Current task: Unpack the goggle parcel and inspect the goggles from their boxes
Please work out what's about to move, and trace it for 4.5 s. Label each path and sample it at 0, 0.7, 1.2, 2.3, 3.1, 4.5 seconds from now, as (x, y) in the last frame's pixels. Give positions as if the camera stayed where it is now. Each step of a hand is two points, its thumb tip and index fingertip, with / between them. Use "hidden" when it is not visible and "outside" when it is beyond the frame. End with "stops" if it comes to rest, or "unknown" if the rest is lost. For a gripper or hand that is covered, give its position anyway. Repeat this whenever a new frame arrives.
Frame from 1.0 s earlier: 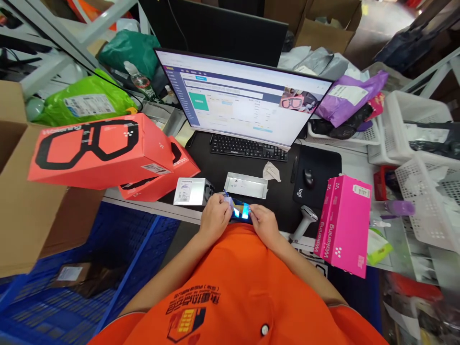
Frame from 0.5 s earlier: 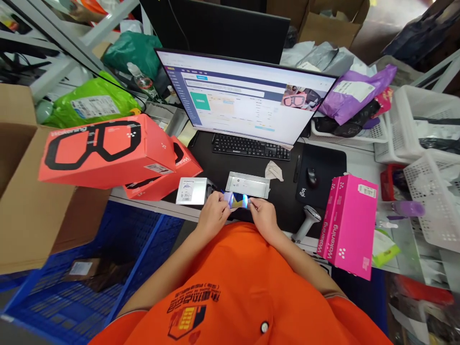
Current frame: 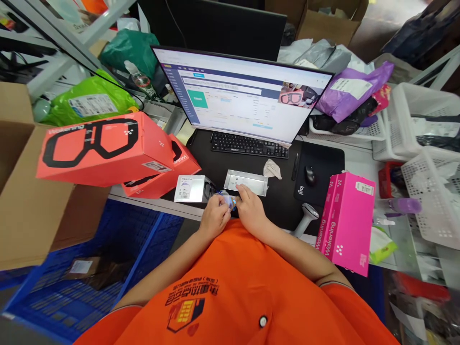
gray drawstring pouch: (226, 200) (225, 204) (222, 204) (232, 210) (241, 201) (230, 214)
left hand: (227, 208)/(226, 214) (229, 213)/(228, 218) (219, 215)/(219, 217) (225, 196)/(231, 196) (228, 206)/(227, 197) (236, 229)/(238, 233)
right hand: (238, 200)/(232, 200) (238, 212)/(236, 214) (238, 205)/(234, 212) (250, 214)/(241, 218) (251, 214)/(249, 217) (241, 228)/(241, 231)

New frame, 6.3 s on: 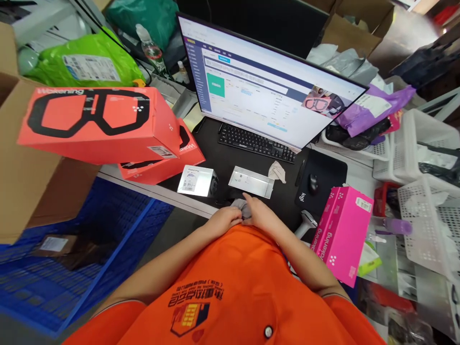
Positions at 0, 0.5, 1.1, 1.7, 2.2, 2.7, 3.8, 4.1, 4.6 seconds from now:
gray drawstring pouch: (241, 208) (279, 193) (234, 204) (236, 205) hidden hidden hidden hidden hidden
black zippered glasses case: (239, 196) (244, 207) (235, 212) (238, 209) (235, 208) (237, 212) (242, 215) (240, 217) (248, 218)
left hand: (241, 220)/(238, 225) (229, 215)/(235, 206) (227, 215)/(233, 214) (230, 219)/(233, 203) (228, 220)/(229, 203) (226, 215)/(225, 209) (244, 221)/(245, 211) (240, 226)/(244, 204) (239, 226)/(243, 207)
right hand: (242, 225)/(242, 194) (274, 194)/(282, 186) (244, 212)/(238, 204) (239, 212)/(237, 202) (239, 226)/(239, 201) (247, 223)/(245, 199) (242, 212)/(236, 204) (242, 213)/(234, 210) (267, 216)/(261, 215)

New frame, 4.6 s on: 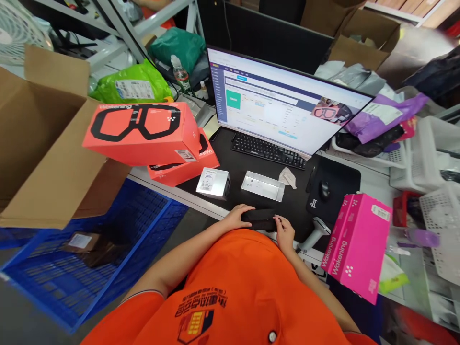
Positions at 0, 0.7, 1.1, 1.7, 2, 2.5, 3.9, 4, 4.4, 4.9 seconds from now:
black zippered glasses case: (259, 219) (285, 217) (285, 216) (286, 207) (275, 189) (264, 187) stops
left hand: (251, 226)/(255, 209) (266, 234)/(281, 203) (268, 235)/(282, 203) (266, 211)/(270, 183) (254, 203)/(242, 176) (252, 203)/(246, 181) (250, 204)/(251, 183) (250, 204)/(251, 183) (248, 204)/(251, 183) (236, 186)/(219, 165)
right hand: (279, 217)/(272, 217) (321, 213)/(309, 213) (302, 190)/(297, 190) (293, 214)/(304, 201) (287, 191)/(296, 184) (284, 193)/(281, 191) (271, 199)/(275, 188) (270, 201)/(273, 188) (283, 200)/(284, 190) (273, 204)/(285, 175)

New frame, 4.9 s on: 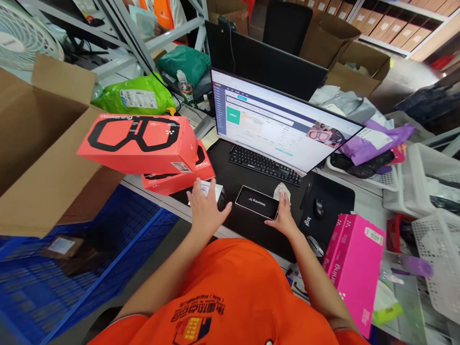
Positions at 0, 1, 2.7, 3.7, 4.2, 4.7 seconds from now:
black zippered glasses case: (257, 202) (272, 229) hidden hidden hidden hidden
silver inner box tray: (257, 205) (271, 232) hidden hidden hidden hidden
silver goggle box sleeve: (208, 194) (225, 214) (254, 210) (246, 208) (273, 220) (319, 234)
handheld barcode scanner: (315, 247) (315, 247) hidden (299, 244) (295, 244) (295, 244)
left hand: (229, 203)/(213, 181) (208, 209)/(212, 202) (244, 218)/(239, 197) (237, 220)/(231, 198) (261, 238)/(263, 208) (276, 242)/(281, 219)
right hand: (266, 221)/(280, 193) (285, 244)/(282, 218) unknown

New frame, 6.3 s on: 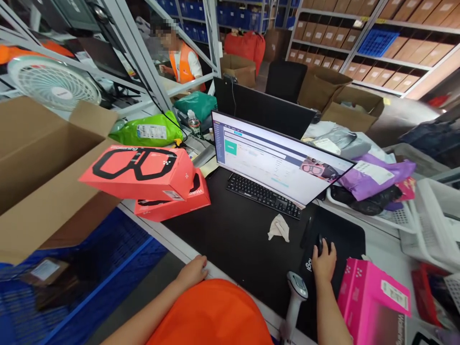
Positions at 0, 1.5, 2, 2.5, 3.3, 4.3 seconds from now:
silver goggle box sleeve: (385, 321) hidden (360, 312) (260, 278) (247, 258) (238, 250)
handheld barcode scanner: (295, 295) (295, 295) (295, 295) (297, 292) (288, 306) (299, 303)
left hand: (204, 271)/(205, 268) (228, 273)/(230, 268) (250, 310)/(258, 262) (242, 284)/(240, 243) (229, 257)/(230, 234) (222, 252)/(221, 230)

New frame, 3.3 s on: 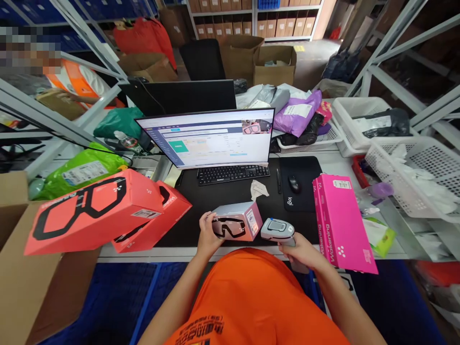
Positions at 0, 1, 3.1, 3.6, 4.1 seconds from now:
silver goggle box sleeve: (236, 222) (226, 221) hidden hidden hidden
handheld barcode scanner: (280, 233) (285, 226) (296, 217) stops
coral red goggle box: (91, 213) (91, 213) (94, 213) (101, 211) (100, 214)
left hand: (224, 231)/(215, 214) (215, 230)/(205, 216) (98, 238)/(98, 243) (35, 235)/(39, 237) (49, 244)/(59, 239)
right hand: (277, 249)/(279, 249) (279, 238)/(281, 238) unknown

